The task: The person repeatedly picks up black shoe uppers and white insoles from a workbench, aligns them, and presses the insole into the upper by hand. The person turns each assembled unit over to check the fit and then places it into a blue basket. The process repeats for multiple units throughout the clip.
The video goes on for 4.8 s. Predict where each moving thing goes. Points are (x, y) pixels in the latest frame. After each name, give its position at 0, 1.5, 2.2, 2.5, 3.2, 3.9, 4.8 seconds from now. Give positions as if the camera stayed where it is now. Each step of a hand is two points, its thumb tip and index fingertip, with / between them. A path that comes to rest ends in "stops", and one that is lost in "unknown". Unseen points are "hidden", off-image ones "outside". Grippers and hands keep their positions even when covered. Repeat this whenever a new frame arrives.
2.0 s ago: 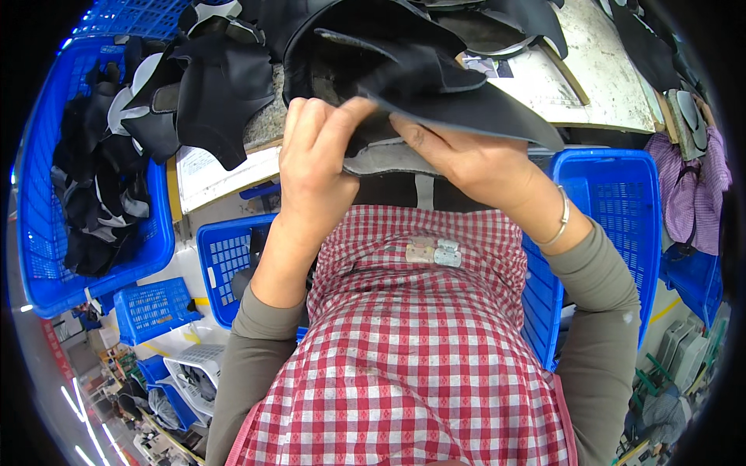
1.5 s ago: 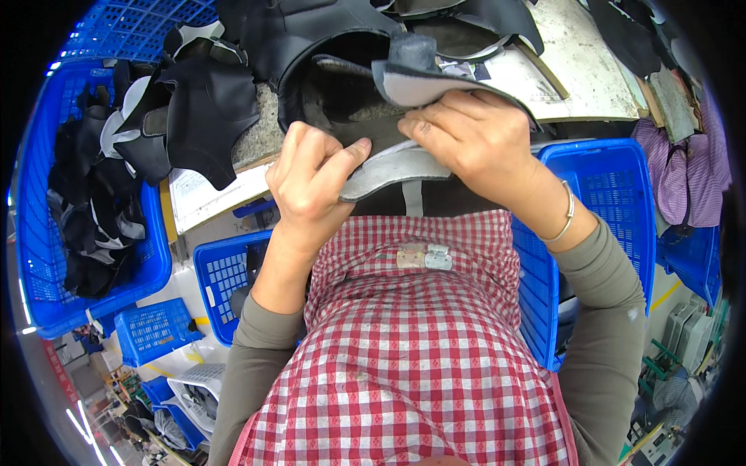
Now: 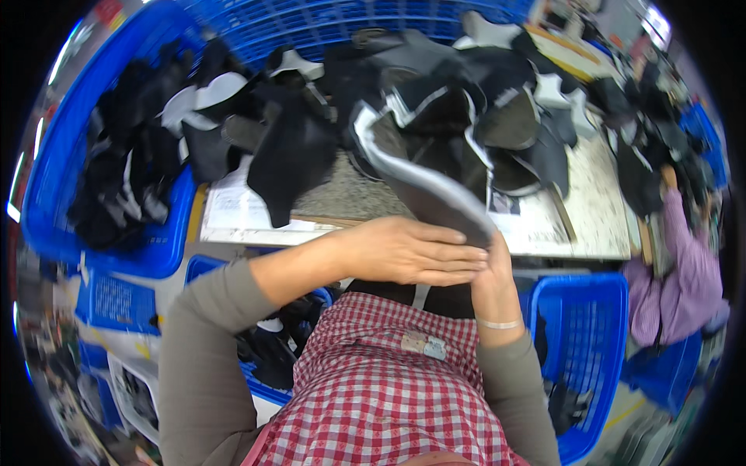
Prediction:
black leather shoe upper: (429, 163) (421, 239) (429, 245) (419, 251) (442, 292) stops
left hand: (434, 258)/(475, 266) (396, 239)/(405, 240) (371, 265)/(394, 247) (398, 256)/(405, 247) (405, 303)/(419, 278) (410, 323)/(420, 313) (407, 321)/(417, 313)
right hand: (474, 198)/(448, 185) (439, 248)/(435, 243) (456, 242)/(453, 238) (432, 255)/(448, 275) (428, 346)/(433, 345) (429, 328)/(437, 329) (423, 322)/(435, 325)

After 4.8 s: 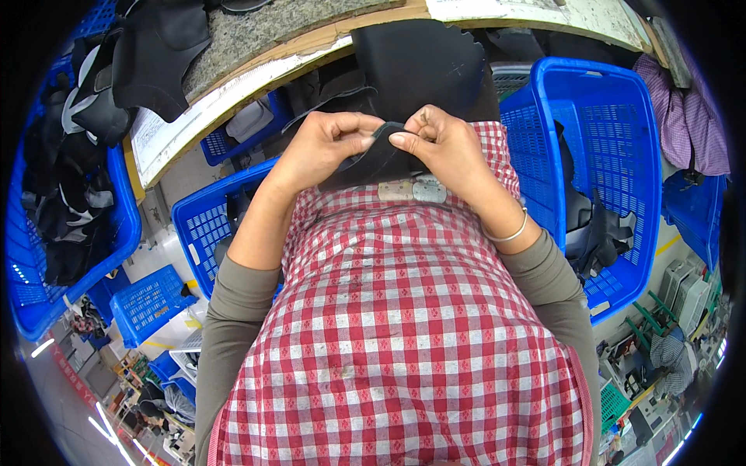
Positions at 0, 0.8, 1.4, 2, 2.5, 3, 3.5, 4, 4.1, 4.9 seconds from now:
black leather shoe upper: (402, 99) (374, 174) (403, 154) (396, 147) (397, 151) (397, 158) (400, 150) (392, 165) (367, 177) (36, 165)
black leather shoe upper: (160, 56) (160, 56) (160, 56) (160, 56) (160, 56) (160, 56) (160, 56) (160, 56) (160, 56) (154, 41)
left hand: (370, 143)/(382, 129) (325, 125)/(343, 124) (380, 106)/(395, 111) (385, 98)/(400, 100) (372, 123)/(365, 74) (375, 135)/(374, 101) (377, 102)/(376, 110) (378, 142)/(372, 127) (369, 159)/(357, 133) (161, 42)/(148, 45)
right hand: (394, 138)/(412, 137) (419, 168)/(432, 160) (418, 166)/(421, 147) (403, 153)/(407, 142) (388, 141)/(408, 115) (385, 160)/(394, 135) (402, 161)/(425, 142) (422, 167)/(426, 148) (418, 159)/(422, 139) (325, 142)/(326, 133)

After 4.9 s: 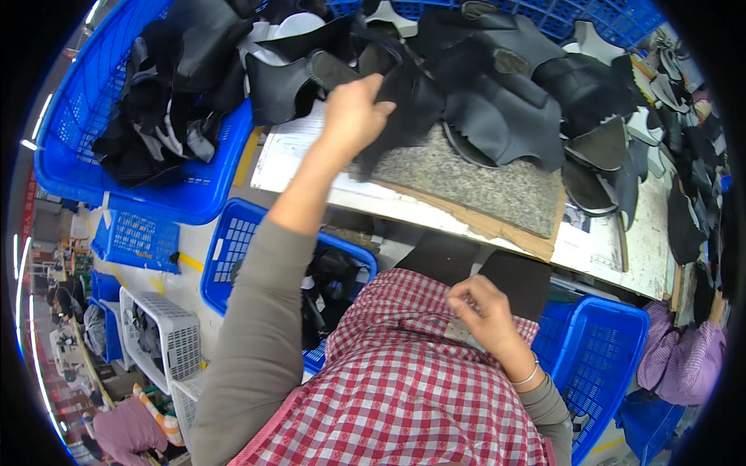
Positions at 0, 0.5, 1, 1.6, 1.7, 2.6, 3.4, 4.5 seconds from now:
black leather shoe upper: (198, 49) (198, 49) (198, 49) (194, 213) (172, 209) (300, 257) hidden hidden
black leather shoe upper: (396, 103) (477, 143) (457, 167) (435, 180) (438, 172) (432, 165) (464, 212) (511, 211)
left hand: (395, 105)/(381, 92) (435, 213)/(439, 184) (377, 204)/(403, 198) (226, 180)/(238, 156) (192, 170)/(196, 133) (393, 247)/(393, 214) (395, 243)/(414, 235) (458, 267)/(479, 249)
right hand: (451, 304)/(456, 299) (499, 219)/(498, 200) (503, 218)/(490, 222) (504, 199)/(496, 202) (505, 201)/(498, 205) (482, 196)/(470, 192) (534, 239)/(512, 232) (530, 271)/(531, 257)

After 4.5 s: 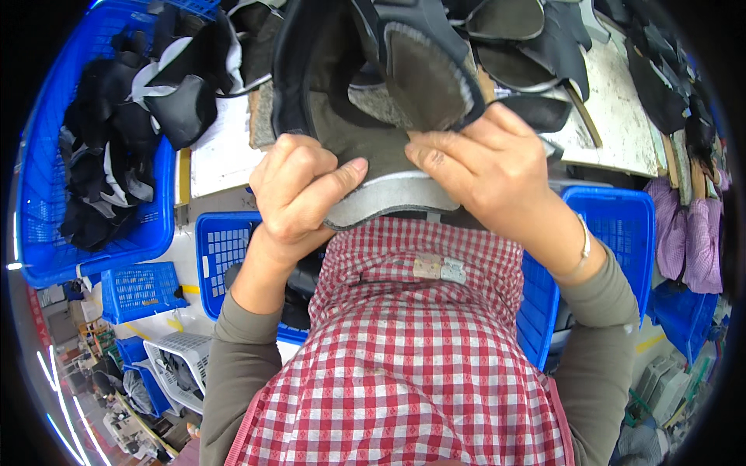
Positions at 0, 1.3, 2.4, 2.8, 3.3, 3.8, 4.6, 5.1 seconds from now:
black leather shoe upper: (373, 111) (386, 66) (364, 117) (418, 226) (433, 237) (433, 246) (435, 250) (440, 243)
left hand: (352, 194)/(356, 165) (418, 140)/(426, 133) (346, 137)/(349, 137) (306, 205)/(340, 220) (392, 241)/(390, 218) (421, 256)/(431, 252) (422, 268)/(437, 261) (425, 260)/(430, 254)
right hand: (442, 169)/(431, 152) (463, 89)/(443, 82) (417, 126)/(416, 131) (444, 273)/(451, 271) (442, 279)/(443, 276) (434, 270)/(449, 252) (437, 271)/(454, 269) (465, 233)/(474, 228)

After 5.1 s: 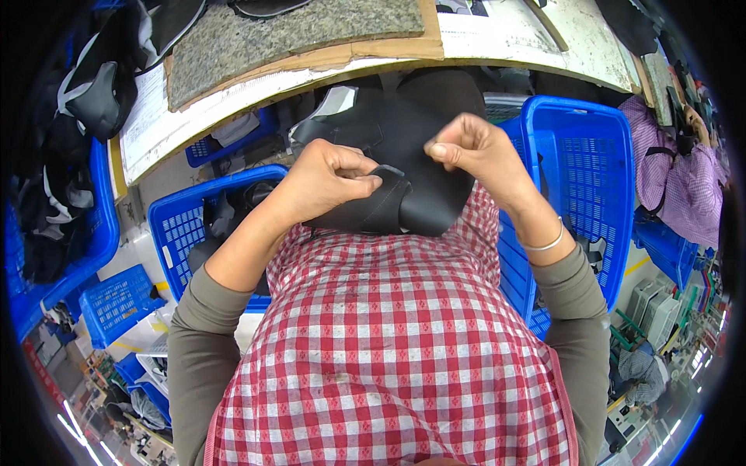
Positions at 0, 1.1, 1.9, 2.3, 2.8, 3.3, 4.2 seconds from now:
black leather shoe upper: (390, 163) (343, 181) (346, 170) (345, 171) (343, 172) (331, 179) (333, 173)
left hand: (376, 185)/(381, 178) (299, 152)/(309, 147) (324, 169)/(337, 165) (320, 167)/(338, 160) (325, 168)/(316, 152) (320, 169)/(310, 155) (315, 172)/(308, 150)
right hand: (418, 145)/(428, 140) (371, 188)/(399, 181) (347, 195)/(356, 179) (353, 193)/(361, 173) (352, 178)/(359, 152) (334, 180)/(341, 153) (329, 164)/(340, 146)

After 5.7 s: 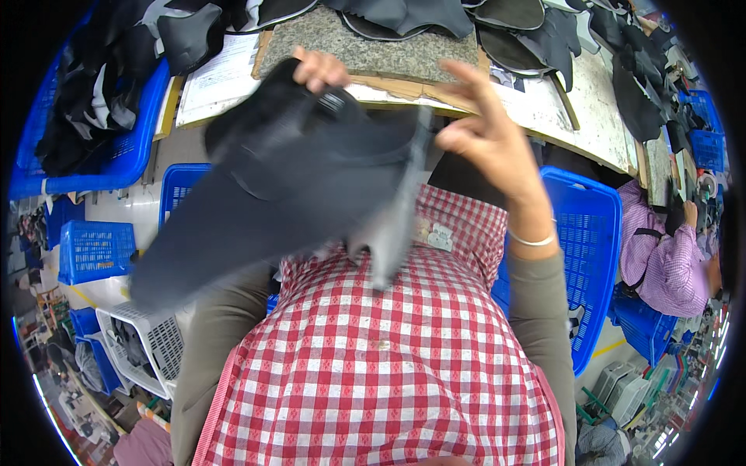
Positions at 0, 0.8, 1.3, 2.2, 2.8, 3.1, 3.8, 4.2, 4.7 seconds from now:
black leather shoe upper: (297, 175) (427, 196) (378, 177) (374, 170) (386, 171) (388, 168) (384, 178) (403, 156) (420, 184)
left hand: (285, 46)/(281, 81) (409, 172)/(439, 143) (315, 123)/(313, 138) (330, 119)/(322, 101) (388, 187)/(399, 161) (390, 179)/(394, 165) (377, 211)/(387, 186) (377, 209)/(380, 196) (404, 229)/(417, 219)
right hand: (437, 128)/(442, 74) (445, 185)/(441, 162) (431, 189)/(432, 164) (441, 199)/(446, 167) (455, 203)/(467, 174) (455, 198)/(465, 171) (463, 212)/(457, 198) (471, 224)/(469, 195) (473, 219)/(483, 211)

